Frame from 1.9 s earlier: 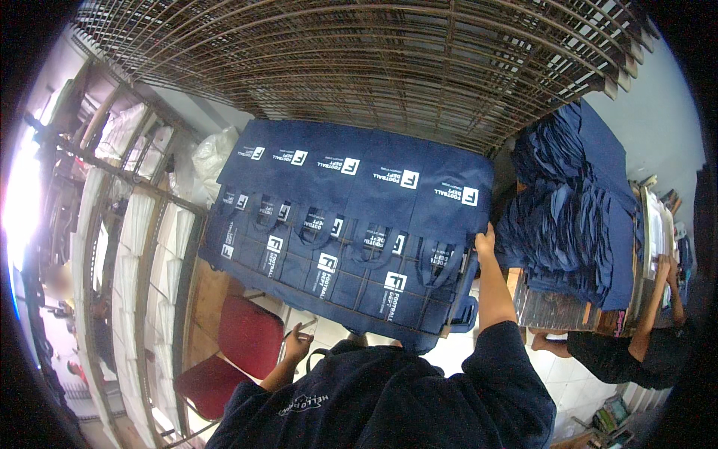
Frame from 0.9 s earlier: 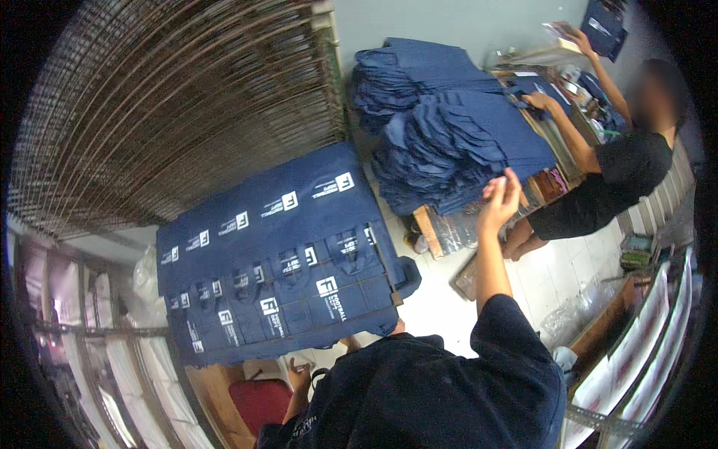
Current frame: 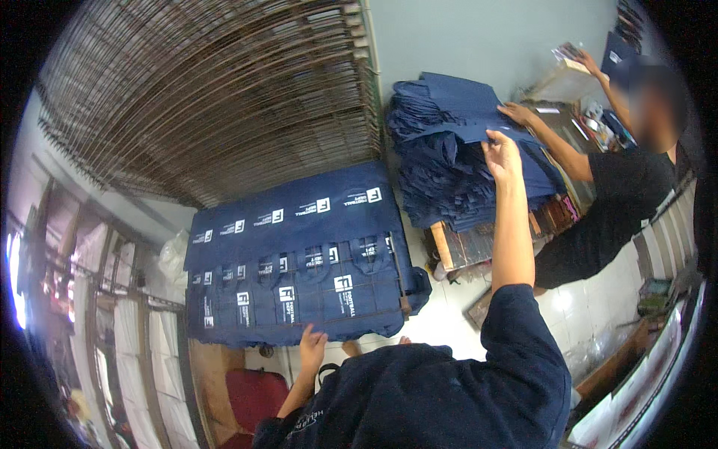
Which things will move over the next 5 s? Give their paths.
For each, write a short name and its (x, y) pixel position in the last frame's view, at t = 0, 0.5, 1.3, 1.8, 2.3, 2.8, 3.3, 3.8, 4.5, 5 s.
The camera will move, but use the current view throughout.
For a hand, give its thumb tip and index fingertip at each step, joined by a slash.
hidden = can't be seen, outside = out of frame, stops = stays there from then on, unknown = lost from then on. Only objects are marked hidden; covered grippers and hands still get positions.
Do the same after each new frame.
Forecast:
navy tote bag with white logo: (494, 130) (406, 148) (275, 262) (200, 282) (185, 284) (198, 287) stops
left hand: (325, 336)/(314, 325) (356, 248)/(324, 221) (277, 303)/(278, 287) (182, 302)/(179, 287) (172, 304)/(170, 293) (189, 308)/(186, 304) (194, 310)/(191, 305) (199, 310)/(196, 306) (185, 305)/(177, 306) (213, 309)/(200, 306)
right hand: (489, 131)/(496, 124) (435, 122)/(459, 90) (282, 248)/(276, 218) (214, 260)/(222, 241) (226, 277)/(234, 262) (390, 323)/(399, 312) (358, 320)/(364, 304) (366, 326)/(375, 313) (366, 325)/(371, 311) (364, 322)/(369, 307)

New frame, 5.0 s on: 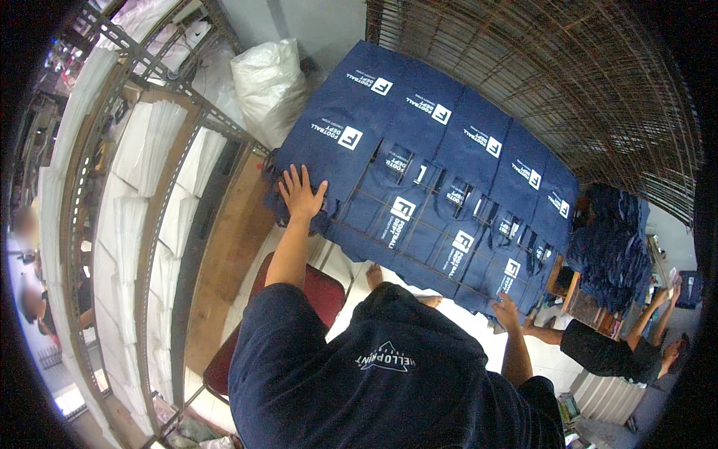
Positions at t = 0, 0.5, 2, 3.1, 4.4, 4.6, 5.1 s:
navy tote bag with white logo: hidden hidden hidden (651, 305) (638, 269) (638, 266) (643, 255)
left hand: (324, 183)/(301, 166) (315, 206)/(284, 192) (379, 299)/(375, 289) (386, 297)/(381, 286) (376, 320)/(372, 307) (382, 323)/(374, 312) (446, 313)/(441, 301)
right hand: (492, 305)/(500, 293) (492, 314)/(498, 303) (516, 333)/(520, 329) (558, 328)/(566, 327) (630, 269)/(634, 264) (631, 267)/(634, 261) (639, 268)/(640, 265)

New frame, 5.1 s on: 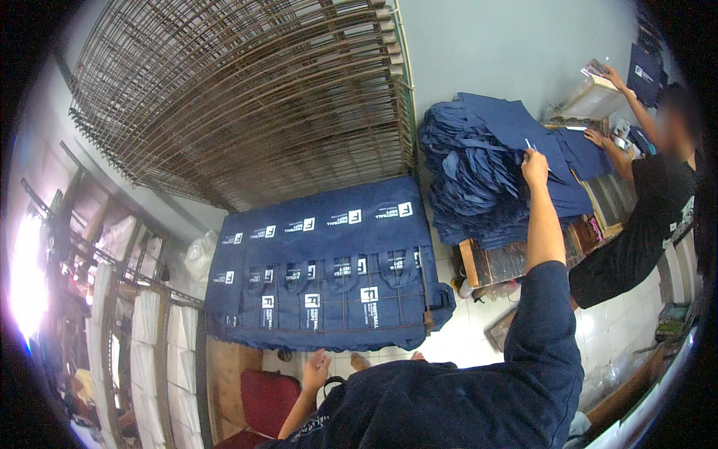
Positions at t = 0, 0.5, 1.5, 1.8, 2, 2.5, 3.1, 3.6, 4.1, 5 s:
navy tote bag with white logo: (521, 141) (538, 122) (310, 245) (284, 260) (271, 270) (283, 276) (272, 275) (253, 270) (245, 277) (256, 286)
left hand: (329, 358)/(323, 350) (398, 249)/(421, 254) (310, 243)/(296, 227) (279, 258)/(262, 248) (270, 265)/(251, 255) (271, 279)/(252, 268) (255, 268)/(242, 257) (235, 265)/(231, 250) (223, 277)/(221, 250) (243, 304)/(239, 295)
right hand: (527, 155)/(527, 151) (572, 87)/(572, 79) (402, 325)/(397, 294) (372, 309)/(363, 295) (364, 294)/(360, 287) (358, 264)/(350, 253) (315, 263)/(311, 263) (319, 260)/(306, 276) (295, 289)/(294, 267) (293, 306)/(291, 291)

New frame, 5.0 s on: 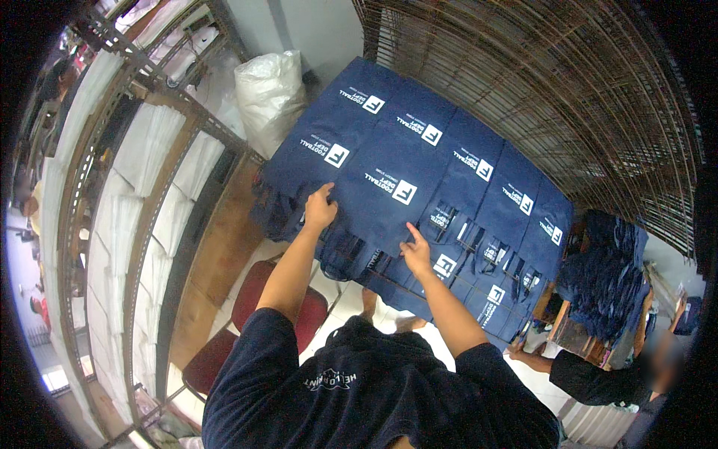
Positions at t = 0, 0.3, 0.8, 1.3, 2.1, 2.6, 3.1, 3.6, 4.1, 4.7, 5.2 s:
navy tote bag with white logo: hidden hidden hidden hidden (633, 304) (635, 315) (627, 374) (551, 287) (469, 234) (438, 232) (436, 233)
left hand: (333, 203)/(331, 184) (327, 202)/(322, 183) (291, 246)/(276, 229) (306, 307)/(293, 295) (317, 311)/(308, 301) (354, 330)/(344, 321) (597, 345)/(588, 359) (523, 248)/(513, 215) (421, 249)/(420, 213) (391, 243)/(389, 222) (387, 242)/(386, 225)
right hand: (402, 244)/(408, 224) (398, 243)/(404, 223) (397, 243)/(403, 222) (490, 283)/(500, 271) (622, 322)/(626, 316) (639, 324)/(640, 323) (644, 399)/(649, 390) (615, 309)/(602, 301) (488, 285)/(495, 278) (455, 278)/(457, 266) (451, 280)/(453, 267)

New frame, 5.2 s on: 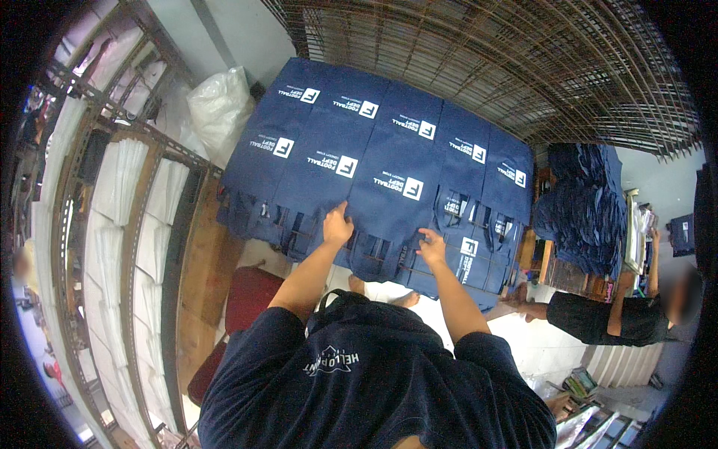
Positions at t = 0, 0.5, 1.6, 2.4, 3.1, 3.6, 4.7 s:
navy tote bag with white logo: hidden hidden hidden hidden hidden (644, 255) (644, 227)
left hand: (348, 218)/(344, 202) (347, 218)/(343, 203) (314, 255)/(309, 241) (357, 293)/(348, 285) (360, 302)/(349, 293) (360, 303)/(348, 293) (444, 298)/(438, 285)
right hand: (421, 242)/(420, 230) (421, 243)/(419, 230) (476, 288)/(476, 282) (497, 316)/(500, 311) (515, 300)/(518, 294) (594, 281)/(596, 281) (651, 235)/(652, 240)

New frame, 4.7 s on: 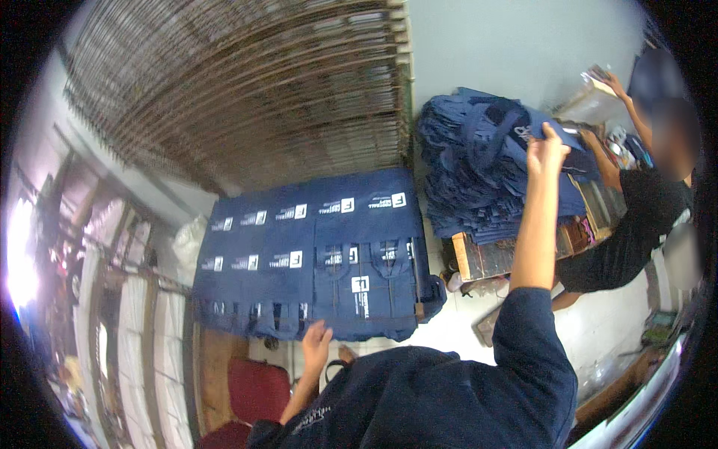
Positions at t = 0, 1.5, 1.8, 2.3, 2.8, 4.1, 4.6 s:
navy tote bag with white logo: (525, 129) (342, 267) (345, 268) (346, 269) (338, 269) stops
left hand: (331, 333)/(325, 324) (320, 295)/(315, 284) (319, 296)/(316, 284) (319, 299)/(313, 285) (303, 318)/(298, 303) (314, 359)/(310, 355) (318, 377)/(313, 374)
right hand: (539, 125)/(553, 129) (380, 282)/(387, 266) (384, 285)/(390, 270) (386, 288)/(393, 275) (383, 304)/(386, 293) (451, 325)/(458, 317) (471, 327)/(476, 320)

